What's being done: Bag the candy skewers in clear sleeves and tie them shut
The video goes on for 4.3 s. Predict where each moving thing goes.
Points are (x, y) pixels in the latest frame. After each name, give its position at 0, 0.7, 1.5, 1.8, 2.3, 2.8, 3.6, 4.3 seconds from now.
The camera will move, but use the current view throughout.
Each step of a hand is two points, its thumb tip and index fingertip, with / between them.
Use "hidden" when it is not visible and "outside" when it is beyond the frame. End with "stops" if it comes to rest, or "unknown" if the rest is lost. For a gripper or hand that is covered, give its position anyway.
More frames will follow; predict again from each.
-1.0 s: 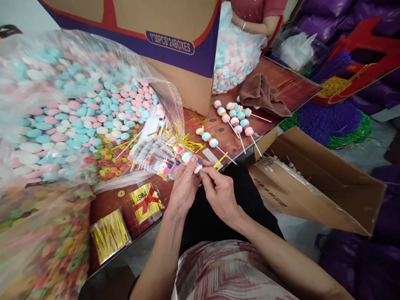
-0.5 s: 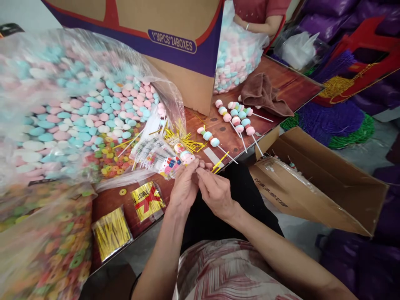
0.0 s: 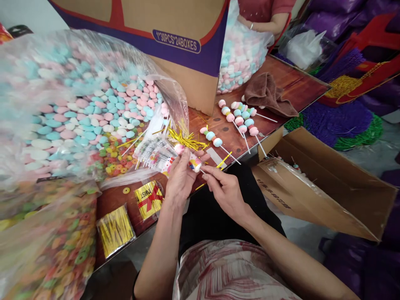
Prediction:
candy skewer with white bottom marshmallow: (189, 158) (192, 159) (185, 146) (177, 148) (167, 154) (166, 151) (159, 151) (169, 146)
clear printed candy sleeve: (188, 157) (191, 159) (184, 146) (177, 148) (167, 153) (165, 150) (159, 150) (169, 145)
left hand: (191, 146)/(194, 151) (203, 154)/(202, 159) (204, 158)/(208, 160) (202, 161)/(206, 158) (181, 171)/(185, 169) (173, 166)/(170, 172) (165, 168)/(157, 169) (174, 162)/(166, 164)
right hand: (206, 174)/(198, 169) (205, 167)/(207, 173) (204, 177)/(209, 191) (200, 171)/(203, 182) (186, 183)/(190, 196) (202, 158)/(198, 159) (190, 152)/(187, 153) (200, 149)/(198, 151)

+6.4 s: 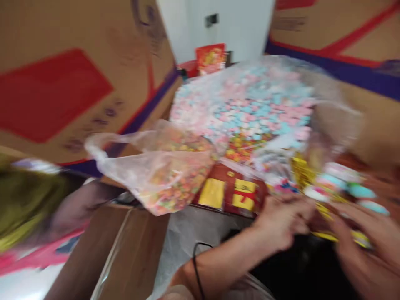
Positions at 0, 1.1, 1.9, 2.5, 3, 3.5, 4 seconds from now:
candy skewer with white bottom marshmallow: (325, 186) (339, 183) (393, 216) hidden hidden hidden hidden
clear printed candy sleeve: (326, 184) (340, 181) (392, 211) hidden hidden hidden hidden
gold twist tie: hidden (330, 202) outside hidden hidden hidden hidden
clear printed candy sleeve: hidden hidden hidden (277, 166) (331, 194) (335, 199) (350, 195)
left hand: (328, 216)/(315, 221) (331, 191)/(339, 206) outside (276, 171)/(276, 167) (336, 194)/(324, 194) (352, 198)/(334, 195) (348, 185)/(326, 183)

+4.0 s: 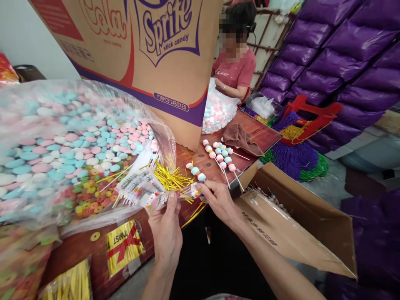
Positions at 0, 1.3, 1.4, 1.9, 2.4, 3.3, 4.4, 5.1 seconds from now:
candy skewer with pink bottom marshmallow: (213, 155) (204, 191) (204, 192) (201, 199) (192, 203) (180, 214) (175, 218) (178, 215)
clear printed candy sleeve: (184, 193) (170, 192) (170, 193) (166, 199) (157, 199) (163, 203) (166, 208) (161, 207)
left hand: (176, 191)/(170, 194) (160, 190)/(163, 195) (161, 190)/(163, 195) (155, 191)/(159, 193) (137, 192)/(148, 194) (142, 197)/(152, 197) (147, 199)/(158, 195) (143, 200)/(151, 206)
right hand: (200, 181)/(208, 195) (235, 199)/(234, 205) (235, 200)/(235, 206) (233, 202)/(232, 208) (225, 207)/(225, 212) (212, 213)/(213, 218) (198, 212)/(201, 222) (205, 212)/(208, 219)

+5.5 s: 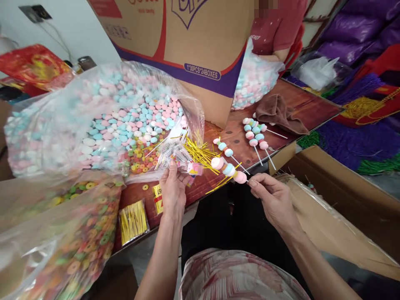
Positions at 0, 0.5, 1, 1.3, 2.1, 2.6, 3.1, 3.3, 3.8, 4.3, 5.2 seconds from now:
candy skewer with pink bottom marshmallow: (225, 167) (216, 173) (211, 175) (209, 174) (204, 174) (205, 176) (205, 175) (205, 174) (206, 174) (206, 172) (205, 177)
clear printed candy sleeve: (186, 167) (190, 169) (191, 170) (190, 169) (192, 168) (193, 166) (194, 167) (195, 166) (197, 167) (199, 165) (196, 171)
left hand: (175, 159)/(177, 164) (179, 159)/(183, 165) (177, 160)/(181, 166) (173, 161)/(179, 168) (193, 161)/(196, 164) (195, 163)/(201, 163) (199, 164)/(203, 169) (205, 165)/(208, 169) (202, 161)/(207, 165) (211, 164)/(217, 171) (202, 157)/(204, 165)
right hand: (249, 182)/(250, 186) (250, 185)/(246, 189) (242, 185)/(240, 192) (239, 187)/(238, 193) (229, 191)/(224, 192) (224, 192)/(222, 201) (225, 194)/(219, 193) (221, 193)/(215, 189) (222, 190)/(219, 195) (222, 187)/(215, 189) (229, 189)/(221, 188)

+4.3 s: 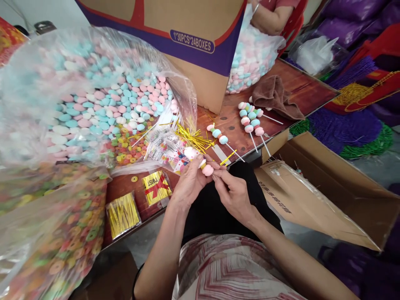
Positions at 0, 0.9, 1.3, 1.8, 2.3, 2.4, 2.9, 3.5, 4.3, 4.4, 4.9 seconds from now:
candy skewer with pink bottom marshmallow: (199, 161) (198, 167) (196, 166) (189, 160) (197, 144) (202, 145) (202, 144) (201, 147) (199, 151) (197, 153) (196, 155)
clear printed candy sleeve: (191, 154) (188, 160) (185, 159) (181, 154) (193, 138) (198, 138) (197, 138) (196, 141) (192, 146) (191, 147) (189, 148)
left hand: (204, 152)/(211, 160) (194, 145)/(196, 154) (188, 144)/(193, 155) (203, 153)/(209, 163) (196, 149)/(199, 157) (200, 149)/(202, 154) (196, 154)/(200, 156) (194, 154)/(199, 152) (198, 152)/(196, 164) (195, 152)/(195, 163) (183, 145)/(193, 149)
right hand: (216, 177)/(209, 178) (224, 178)/(215, 178) (221, 177)/(216, 181) (209, 176)/(202, 175) (215, 169)/(209, 159) (218, 167)/(213, 158) (218, 165)/(212, 163) (215, 167)/(209, 165) (216, 169)/(209, 165) (214, 171)/(207, 169) (213, 172)/(206, 170)

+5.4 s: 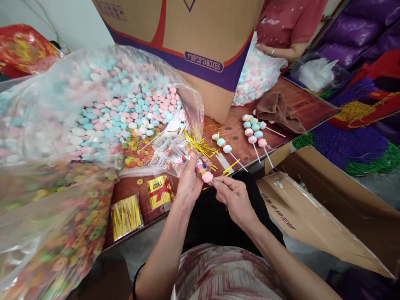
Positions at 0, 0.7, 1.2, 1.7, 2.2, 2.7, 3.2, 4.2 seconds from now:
left hand: (197, 149)/(200, 156) (209, 157)/(209, 166) (201, 162)/(200, 166) (204, 165)/(202, 168) (205, 167)/(201, 173) (188, 149)/(190, 154) (203, 154)/(203, 161) (203, 157)/(202, 162)
right hand: (215, 180)/(209, 184) (213, 182)/(205, 180) (218, 180)/(212, 178) (218, 181)/(213, 179) (219, 180)/(212, 179) (215, 186)/(209, 184) (208, 183)/(206, 188) (213, 180)/(204, 170)

